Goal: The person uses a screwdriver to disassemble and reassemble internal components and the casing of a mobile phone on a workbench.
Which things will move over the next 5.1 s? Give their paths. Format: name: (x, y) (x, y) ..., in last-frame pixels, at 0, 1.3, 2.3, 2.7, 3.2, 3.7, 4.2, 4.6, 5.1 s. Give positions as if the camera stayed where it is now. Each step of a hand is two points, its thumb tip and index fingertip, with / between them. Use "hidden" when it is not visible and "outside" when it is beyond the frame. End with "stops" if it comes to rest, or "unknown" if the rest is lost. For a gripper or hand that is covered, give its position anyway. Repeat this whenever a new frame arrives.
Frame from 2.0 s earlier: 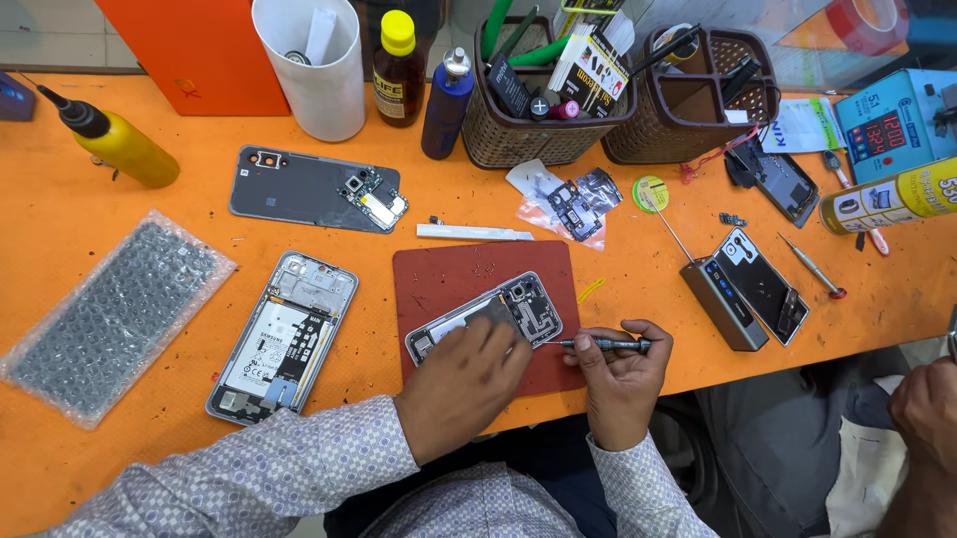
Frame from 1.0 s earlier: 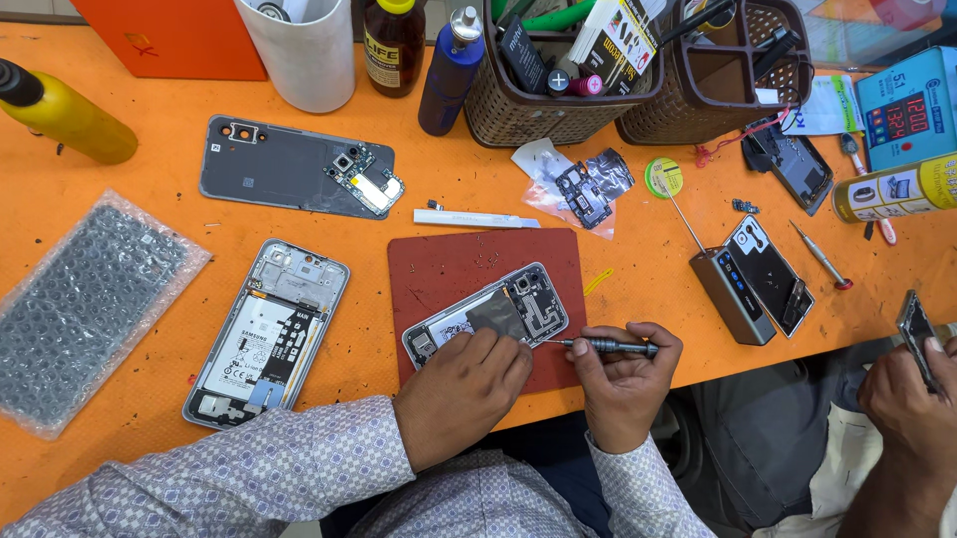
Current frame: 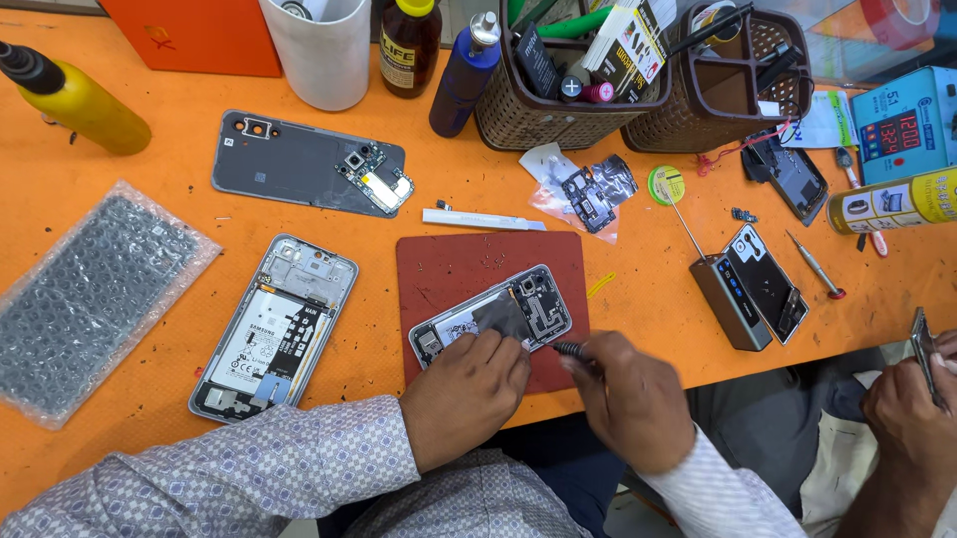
dark gray precision screwdriver: (573, 350) (579, 344) (564, 348) (566, 345) (517, 248) (517, 237) (597, 316) (595, 325) (624, 302)
left hand: (501, 389)/(509, 357) (500, 389)/(507, 358) (499, 389)/(504, 359) (501, 391)/(509, 358) (504, 393)/(502, 369) (505, 395)/(504, 368) (523, 345)/(521, 305) (524, 351)/(520, 342) (507, 385)/(515, 371)
right hand: (571, 369)/(596, 343) (563, 360)/(599, 339) (562, 362)/(587, 348) (562, 353)/(587, 339) (492, 260)/(529, 225) (497, 243)/(538, 212) (593, 309)/(612, 293) (594, 316)/(611, 302) (610, 292)/(644, 285)

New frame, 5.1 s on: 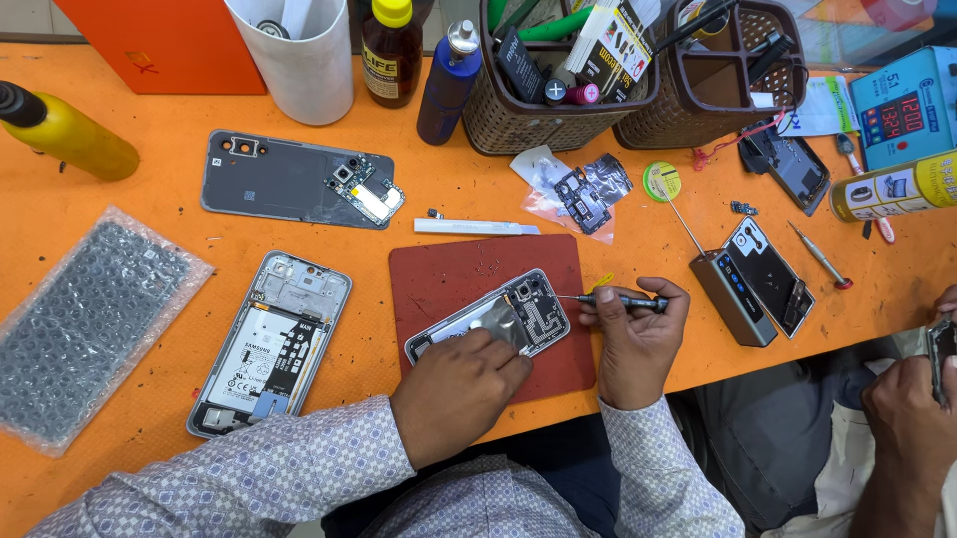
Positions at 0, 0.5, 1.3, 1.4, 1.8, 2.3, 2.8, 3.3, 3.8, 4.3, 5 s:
dark gray precision screwdriver: (619, 300) (606, 295) (606, 299) (606, 300) (605, 301) (568, 285) (566, 286) (560, 283) (582, 295) (590, 366) (595, 361)
left hand: (502, 389)/(510, 375) (509, 394)/(513, 378) (505, 394)/(507, 377) (504, 393)/(507, 376) (503, 393)/(506, 372) (498, 388)/(500, 372) (495, 388)/(497, 375) (496, 386)/(494, 377) (518, 370)/(507, 367) (521, 372)/(512, 367) (516, 376)/(512, 322)
right hand: (604, 291)/(639, 282) (587, 287)/(623, 276) (587, 292)/(623, 280) (586, 292)/(622, 280) (583, 295)/(624, 283) (546, 301)/(573, 264) (553, 310)/(574, 269) (548, 297)/(564, 264) (564, 307)/(599, 284) (567, 371)/(617, 347) (572, 364)/(621, 343)

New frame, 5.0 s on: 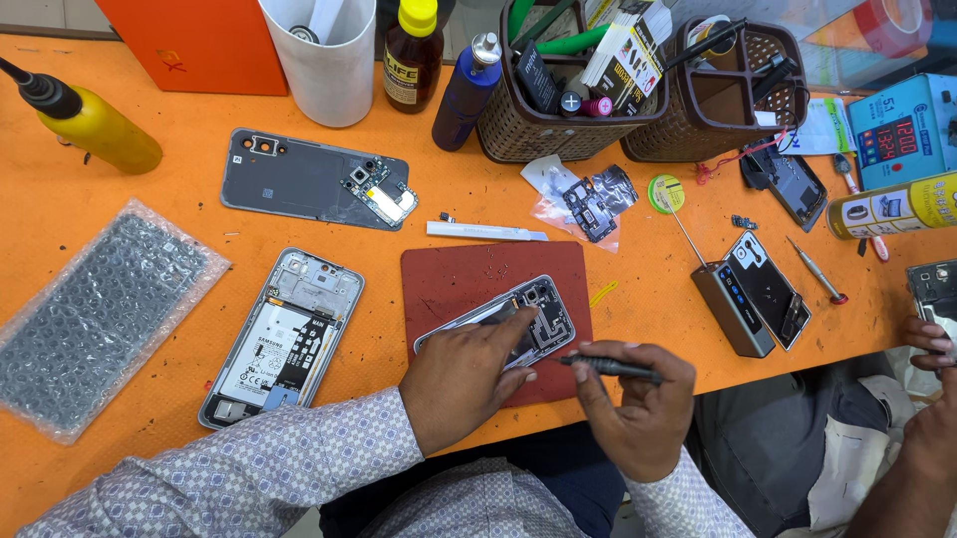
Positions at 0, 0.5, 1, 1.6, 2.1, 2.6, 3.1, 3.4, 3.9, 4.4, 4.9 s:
dark gray precision screwdriver: (607, 366) (599, 290) (573, 287) (575, 276) (569, 276) (577, 273) (576, 267) (562, 274) (564, 277) (579, 272) (574, 267)
left hand: (529, 379)/(525, 327) (512, 389)/(526, 352) (503, 386)/(523, 349) stops
right hand: (584, 369)/(634, 349) (569, 288)/(612, 270) (555, 295)/(585, 270) (555, 289)/(574, 259) (553, 281)/(578, 257) (556, 296)/(568, 281) (562, 291)/(556, 274) (556, 290)/(565, 265) (551, 285)/(572, 269) (556, 280)/(578, 254) (546, 276)/(581, 255)

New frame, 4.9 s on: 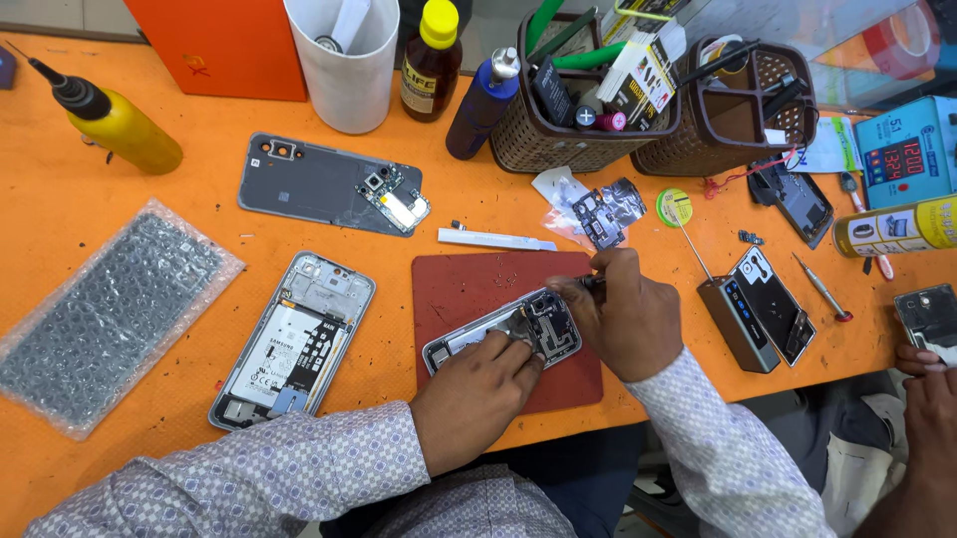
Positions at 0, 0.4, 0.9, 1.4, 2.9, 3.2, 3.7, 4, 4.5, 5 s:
smartphone with exposed back and black screen: (502, 336) (503, 335) (502, 338) (503, 338) (547, 365) (537, 326) (526, 333) (530, 337) (519, 338) (519, 345)
dark gray precision screwdriver: (585, 279) (576, 290) (589, 286) (583, 287) (633, 307) stops
left hand: (510, 396)/(532, 357) (509, 398)/(531, 357) (511, 400)/(531, 360) (511, 399)/(532, 357) (542, 375)/(574, 341) (509, 265)/(578, 313) (480, 261)/(575, 329) (481, 269)/(577, 329) (469, 273)/(566, 311) (468, 280)/(569, 330)
right hand: (557, 287)/(592, 268) (568, 296)/(589, 278) (565, 296)/(586, 267) (570, 296)/(585, 275) (675, 341)/(685, 336) (683, 343)/(687, 340) (687, 342)/(689, 342) (684, 339)/(688, 338) (673, 337)/(679, 334) (671, 337)/(675, 337)

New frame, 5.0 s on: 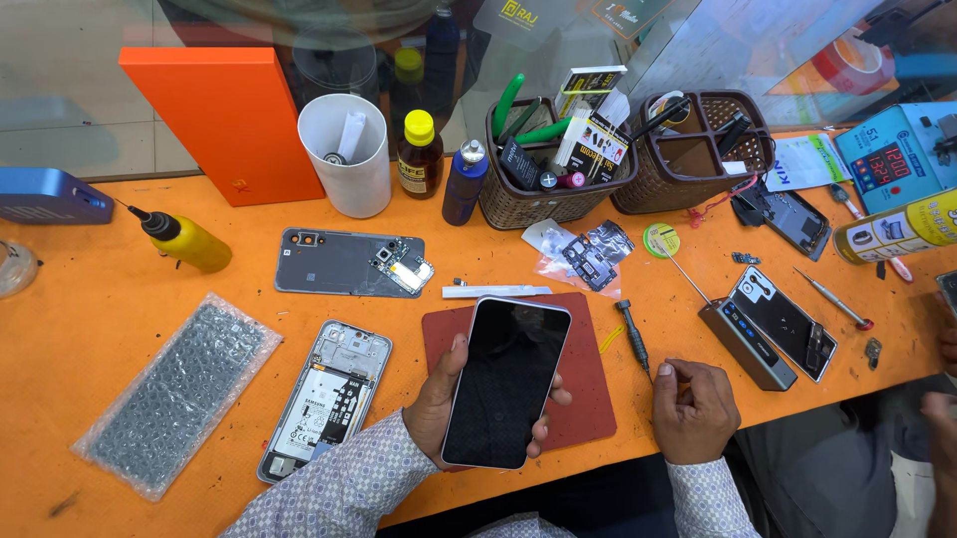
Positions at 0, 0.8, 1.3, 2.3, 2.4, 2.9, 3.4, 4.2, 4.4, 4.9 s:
smartphone with exposed back and black screen: (505, 383) (506, 384) (502, 382) (499, 376) (498, 377) (496, 375) (493, 371) (490, 369) stops
left hand: (453, 330)/(551, 365) (454, 335)/(549, 363) (450, 334)/(542, 355) (446, 327)/(542, 356) (445, 327)/(540, 354) (440, 323)/(540, 358) (438, 319)/(538, 350) (437, 317)/(535, 346) stops

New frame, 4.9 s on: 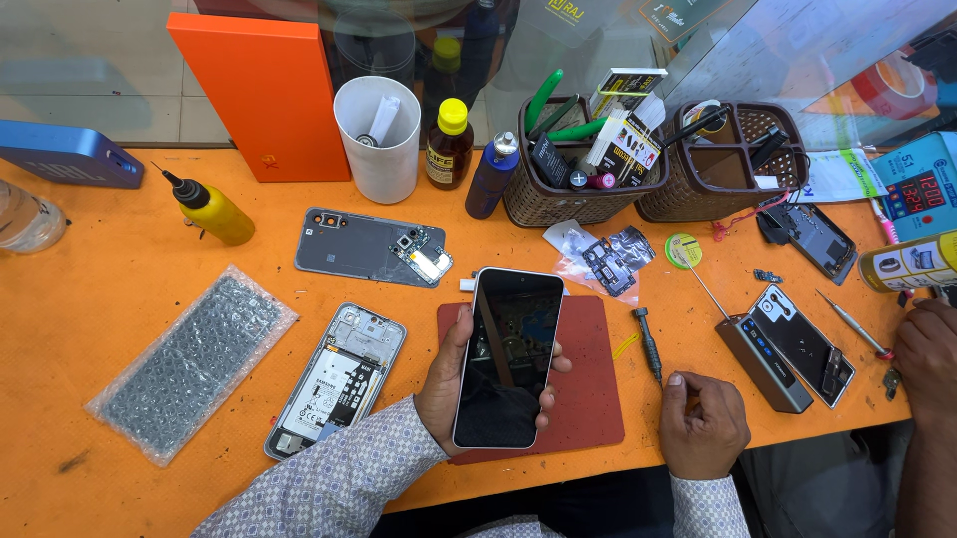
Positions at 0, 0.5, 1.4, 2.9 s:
smartphone with exposed back and black screen: (508, 357) (508, 357) (509, 360) (586, 398)
left hand: (459, 305)/(552, 338) (459, 304)/(552, 338) (460, 305)/(551, 335) (520, 348)/(512, 317)
right hand: (678, 374)/(683, 378) (678, 375)/(683, 379) (678, 374)/(681, 378) (614, 443)/(604, 416)

